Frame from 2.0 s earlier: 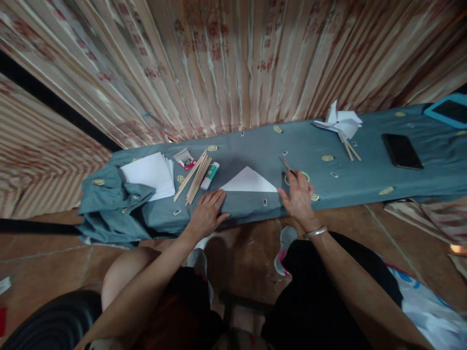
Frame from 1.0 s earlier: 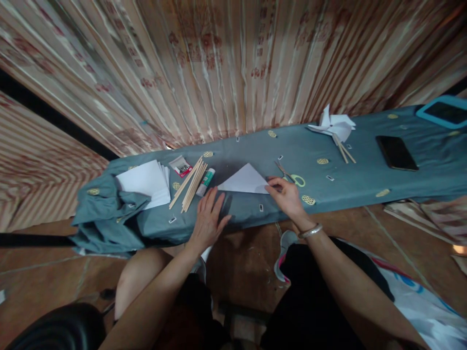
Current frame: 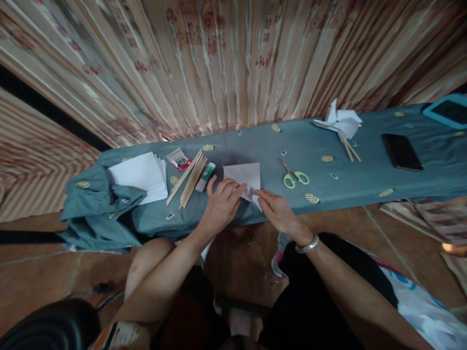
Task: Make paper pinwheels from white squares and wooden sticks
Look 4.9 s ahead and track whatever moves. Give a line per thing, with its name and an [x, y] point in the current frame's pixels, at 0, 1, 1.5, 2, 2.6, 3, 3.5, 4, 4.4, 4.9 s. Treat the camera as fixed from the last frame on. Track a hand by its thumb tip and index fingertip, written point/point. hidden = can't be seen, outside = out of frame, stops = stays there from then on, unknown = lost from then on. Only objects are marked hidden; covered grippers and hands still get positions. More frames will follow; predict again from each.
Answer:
white paper square: [244, 180] [248, 190] [244, 191] stops
left hand: [239, 198]/[247, 189] [234, 203]/[236, 202] [228, 199]/[229, 190] [249, 221]/[252, 199] [252, 220]/[251, 198] [252, 219]/[251, 198] [251, 220]/[251, 199] [251, 221]/[250, 199] [251, 221]/[251, 200] [243, 220]/[247, 199]
right hand: [259, 198]/[247, 193] [268, 203]/[264, 204] [263, 191]/[264, 198] [260, 188]/[263, 193] [260, 187]/[263, 193] [260, 187]/[263, 193] [260, 187]/[262, 190] [252, 198]/[255, 189] [253, 199]/[256, 190] [256, 197]/[259, 189]

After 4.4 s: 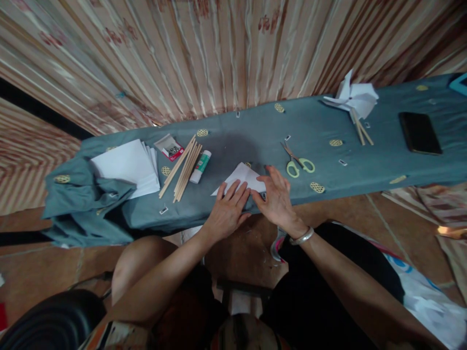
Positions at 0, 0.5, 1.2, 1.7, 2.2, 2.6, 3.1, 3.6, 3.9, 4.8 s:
white paper square: [242, 179] [243, 179] [243, 182] [243, 182] [245, 184] [238, 173] [242, 183] [248, 183] [239, 175] [210, 150]
green-handled scissors: [296, 161] [296, 161] [296, 161] [296, 161] [296, 161] [296, 161] [296, 161] [296, 161] [297, 161] [249, 196]
left hand: [250, 213]/[250, 191] [242, 212]/[245, 191] [215, 218]/[215, 197] [214, 218]/[215, 197] [215, 216]/[212, 193] [209, 182]/[209, 165] [222, 182]/[228, 181] [231, 189]/[231, 190] [222, 178]/[221, 177] [189, 156]/[186, 151]
right hand: [252, 190]/[256, 180] [256, 188]/[259, 179] [284, 189]/[277, 181] [265, 188]/[263, 181] [269, 185]/[269, 186] [266, 183]/[268, 184] [270, 182]/[271, 184] [283, 172]/[280, 165] [296, 170]/[298, 165] [247, 206]/[238, 194]

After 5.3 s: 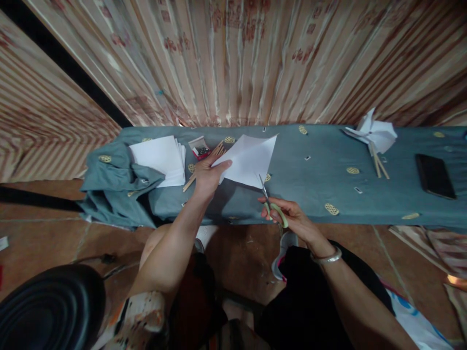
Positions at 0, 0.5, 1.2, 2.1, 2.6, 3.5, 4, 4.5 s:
white paper square: [247, 160] [249, 163] [250, 164] [250, 165] [250, 165] [254, 168] [257, 171] [259, 174]
left hand: [233, 162]/[229, 157] [234, 163]/[230, 156] [234, 164]/[231, 158] [234, 164]/[230, 159] [234, 164]/[230, 159] [237, 167]/[235, 162] [239, 171]/[237, 166] [241, 172]/[238, 168]
right hand: [266, 213]/[256, 203] [265, 212]/[256, 203] [266, 213]/[256, 204] [262, 216]/[255, 206] [261, 215]/[256, 207] [261, 213]/[257, 205] [260, 214]/[259, 207] [260, 213]/[263, 212]

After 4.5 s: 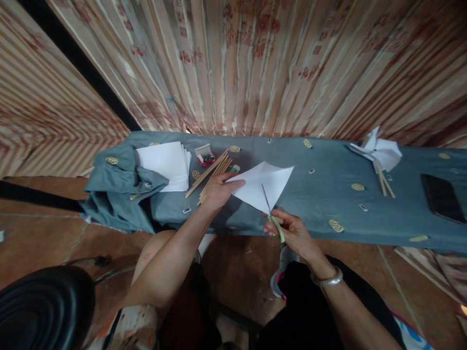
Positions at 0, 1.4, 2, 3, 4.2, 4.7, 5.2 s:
white paper square: [263, 185] [263, 181] [265, 184] [265, 184] [265, 183] [259, 192] [269, 212]
green-handled scissors: [272, 215] [273, 217] [273, 218] [273, 217] [272, 216] [328, 202] [307, 203]
left hand: [245, 182]/[243, 178] [246, 184]/[244, 181] [248, 185]/[245, 182] [248, 186]/[245, 182] [248, 185]/[244, 181] [243, 192]/[240, 187] [260, 199]/[256, 195]
right hand: [264, 226]/[266, 224] [267, 225]/[264, 223] [266, 224]/[266, 229] [266, 224]/[267, 226] [264, 227]/[265, 223] [303, 212]/[310, 198] [294, 209]/[297, 196]

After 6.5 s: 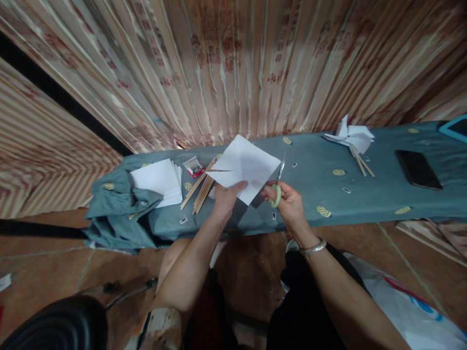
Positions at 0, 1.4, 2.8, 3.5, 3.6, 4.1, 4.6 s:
white paper square: [243, 168] [237, 162] [235, 162] [243, 167] [244, 167] [243, 168] [249, 170]
green-handled scissors: [279, 183] [251, 212] [250, 212] [254, 209] stops
left hand: [249, 182]/[242, 174] [244, 176]/[235, 164] [243, 176]/[233, 165] [244, 183]/[241, 180] [245, 184]/[242, 182] stops
right hand: [264, 188]/[266, 186] [240, 219]/[243, 220] [240, 220]/[243, 220] [243, 217]/[247, 218] stops

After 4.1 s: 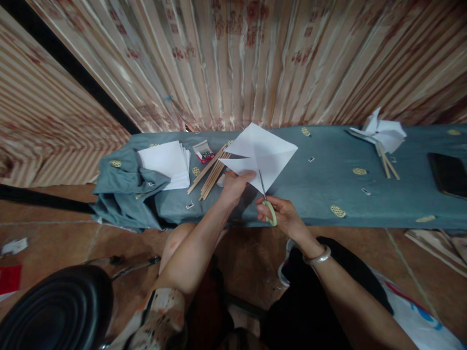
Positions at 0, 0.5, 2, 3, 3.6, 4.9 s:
white paper square: [258, 156] [263, 158] [266, 161] [265, 161] [253, 156] [290, 169]
green-handled scissors: [266, 200] [268, 198] [269, 197] [270, 196] [266, 202] [325, 172]
left hand: [257, 173]/[254, 170] [260, 176]/[256, 173] [263, 179]/[260, 177] [264, 179]/[260, 178] [253, 172]/[249, 168] [261, 177]/[259, 175]
right hand: [255, 208]/[256, 208] [256, 206]/[257, 206] [258, 202]/[259, 205] [258, 201]/[258, 206] [257, 210]/[258, 213] [302, 173]/[305, 171]

